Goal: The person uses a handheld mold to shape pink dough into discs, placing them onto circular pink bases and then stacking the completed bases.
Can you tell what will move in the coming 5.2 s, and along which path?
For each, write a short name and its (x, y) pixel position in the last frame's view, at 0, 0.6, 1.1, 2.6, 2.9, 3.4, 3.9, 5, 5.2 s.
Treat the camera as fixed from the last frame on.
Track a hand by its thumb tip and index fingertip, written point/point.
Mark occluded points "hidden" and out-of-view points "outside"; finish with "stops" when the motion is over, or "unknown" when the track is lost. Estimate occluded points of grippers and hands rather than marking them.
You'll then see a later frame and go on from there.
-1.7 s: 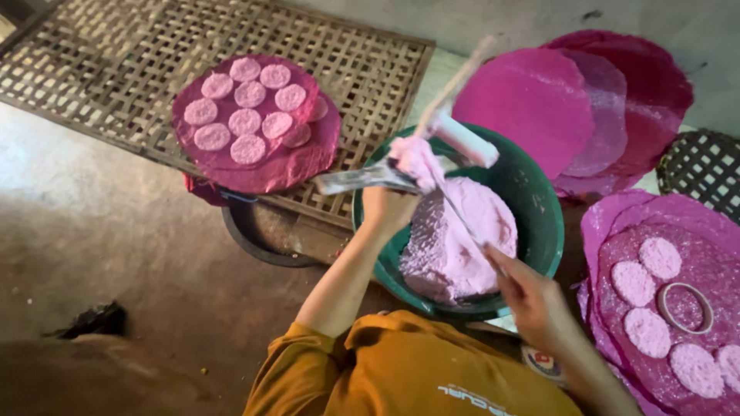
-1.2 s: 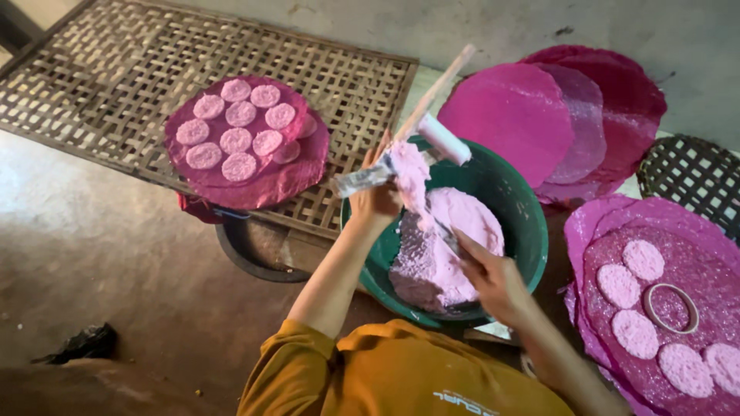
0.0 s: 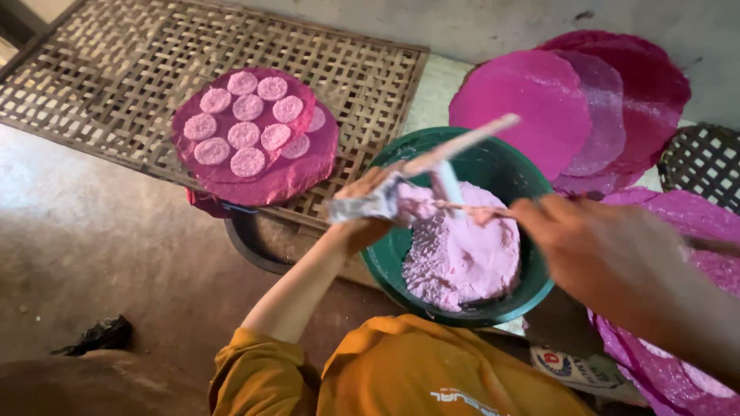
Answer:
handheld lever dough press: (399, 194) (408, 192) (394, 193) (410, 170) (376, 126) (590, 288) outside outside outside
wooden dough spatula: (509, 214) (510, 211) (514, 210) (476, 208) (456, 233) stops
left hand: (416, 208)/(407, 168) (425, 209)/(423, 190) (402, 193)/(398, 179) (424, 179)/(412, 141) (398, 144)/(372, 105) (580, 317)/(599, 292) (720, 406)/(735, 385) outside outside
right hand: (548, 234)/(522, 214) (567, 232)/(531, 204) (595, 235)/(555, 208) (482, 232)/(479, 204) (476, 256)/(466, 228) (684, 242)/(672, 216) outside outside/(734, 365) outside

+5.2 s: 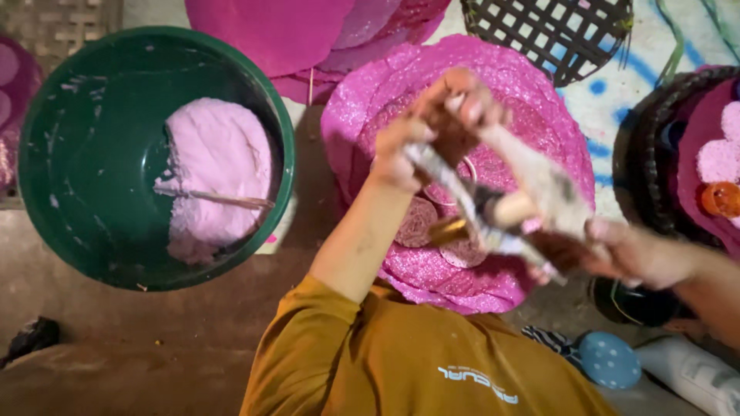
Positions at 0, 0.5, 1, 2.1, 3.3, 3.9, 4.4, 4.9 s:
handheld lever dough press: (509, 206) (472, 151) (487, 150) (482, 154) (642, 238) (654, 239) (676, 250) (568, 199)
white ring mold: (453, 180) (453, 180) (453, 180) (453, 180) (454, 187) (462, 185) (513, 175) hidden
left hand: (426, 126)/(466, 99) (359, 76)/(385, 78) (386, 67)/(409, 77) (399, 54)/(436, 58) (466, 198)/(476, 180) (467, 214)/(463, 149) (512, 208)/(516, 149) (527, 119)/(556, 107)
right hand: (578, 218)/(518, 238) (523, 178)/(505, 189) (524, 179)/(518, 191) (520, 183)/(509, 191) (670, 312)/(623, 253) (678, 313)/(625, 250) (694, 319)/(631, 254) (609, 223)/(572, 249)

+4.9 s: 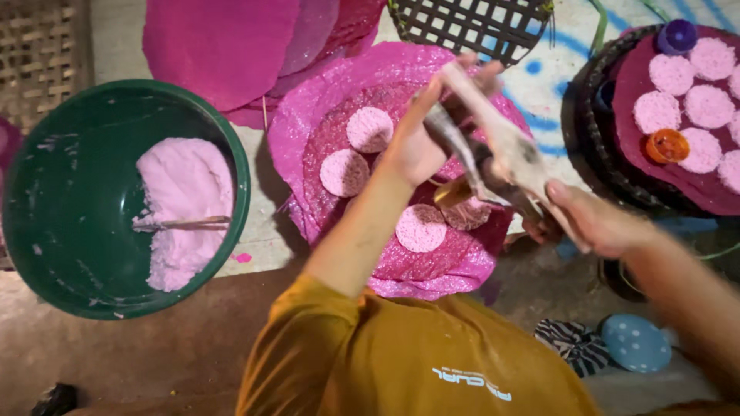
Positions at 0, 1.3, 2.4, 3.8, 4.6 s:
handheld lever dough press: (503, 162) (465, 130) (545, 90) (400, 309) (31, 351)
left hand: (437, 91)/(467, 77) (394, 69)/(400, 86) (429, 149)/(416, 106) (435, 326)/(448, 320) (4, 383)/(46, 344)
right hand: (551, 180)/(528, 213) (499, 137)/(515, 167) (570, 126)/(552, 154) (447, 338)/(455, 280) (138, 253)/(99, 243)

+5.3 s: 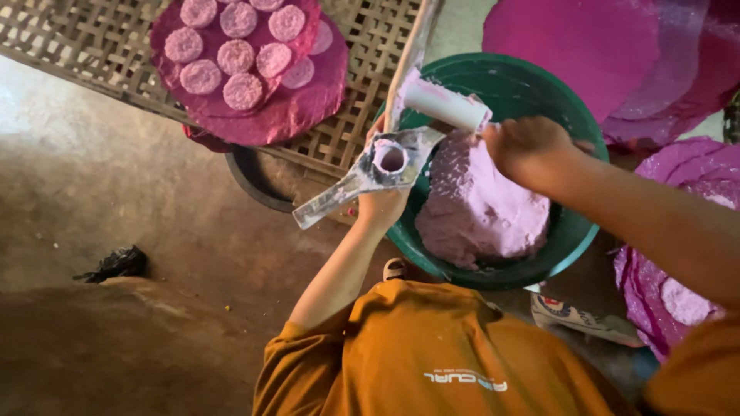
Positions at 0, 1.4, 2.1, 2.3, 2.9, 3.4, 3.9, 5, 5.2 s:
handheld lever dough press: (393, 156) (439, 155) (438, 167) (398, 156) (390, 146) (397, 126) (372, 88) outside outside
wooden dough spatula: (509, 139) (567, 166) (559, 190) (541, 169) (526, 171) (472, 185) (473, 199) (523, 202) (523, 202)
left hand: (422, 153)/(394, 112) (450, 191)/(444, 135) (461, 186)/(464, 151) (420, 170)/(412, 139) (421, 156)/(418, 153) (415, 136)/(404, 100) (395, 114)/(386, 92) outside outside
right hand: (500, 147)/(506, 147) (540, 185)/(504, 163) (498, 194)/(480, 167) (616, 205)/(568, 173) (569, 198)/(539, 168) (491, 209)/(480, 183) (502, 221)/(490, 195) outside outside

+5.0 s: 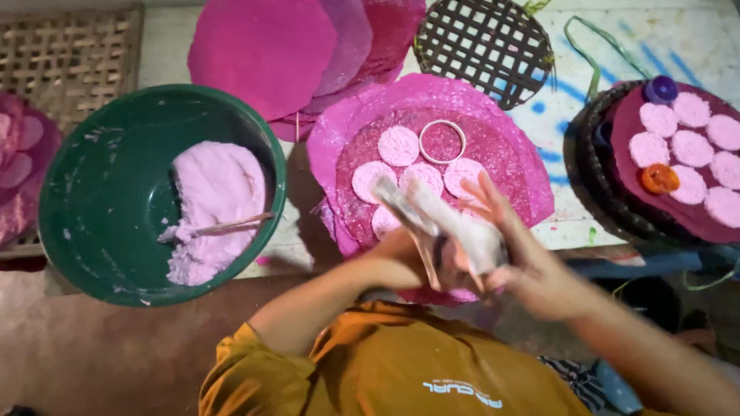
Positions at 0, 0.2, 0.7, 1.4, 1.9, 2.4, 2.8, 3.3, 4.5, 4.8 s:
handheld lever dough press: (457, 240) (486, 158) (426, 48) (426, 46) (426, 59) (435, 53) (538, 37) (559, 65) (493, 70) (493, 70)
white ring mold: (442, 141) (442, 141) (442, 141) (442, 141) (442, 141) (442, 141) (432, 154) (420, 109) (252, 223) (254, 216)
round black woven tray: (483, 49) (483, 49) (483, 49) (483, 49) (483, 49) (483, 49) (483, 49) (483, 49) (517, 57) (541, 31)
left hand: (459, 260)/(466, 241) (442, 206)/(474, 133) (380, 66)/(392, 67) (384, 71)/(399, 75) (385, 68)/(399, 77) (388, 59)/(400, 67) (415, 158)/(438, 110) (414, 153)/(415, 74) (283, 230)/(211, 214) (280, 215)/(229, 200)
right hand: (487, 282)/(466, 212) (565, 203)/(490, 224) (502, 132)/(505, 177) (482, 134)/(490, 149) (481, 136)/(490, 172) (478, 132)/(481, 144) (564, 155)/(522, 163) (543, 129)/(563, 137) (558, 73)/(545, 74) (634, 19)/(613, 26)

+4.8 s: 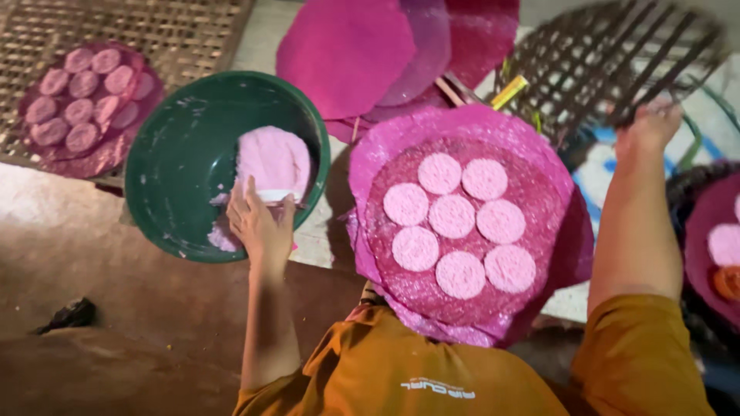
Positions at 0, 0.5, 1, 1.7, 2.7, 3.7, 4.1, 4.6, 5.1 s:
white ring mold: (273, 195) (236, 196) stops
dark pink round sheet with dough discs: (460, 228) (421, 221) (412, 216) (418, 195) (739, 364) outside outside outside outside
round black woven tray: (607, 67) (685, 195) (641, 407) (511, 394) outside outside outside (738, 342) outside
left hand: (292, 199)/(250, 177) (464, 325)/(479, 294) (439, 294)/(437, 289) (459, 240)/(456, 238) (582, 287)/(580, 242) (668, 232)/(676, 206) (662, 232)/(670, 210) (651, 231)/(647, 204) (563, 294)/(564, 266)
right hand: (702, 69)/(674, 73) outside outside outside outside outside outside outside (716, 335)/(713, 323)

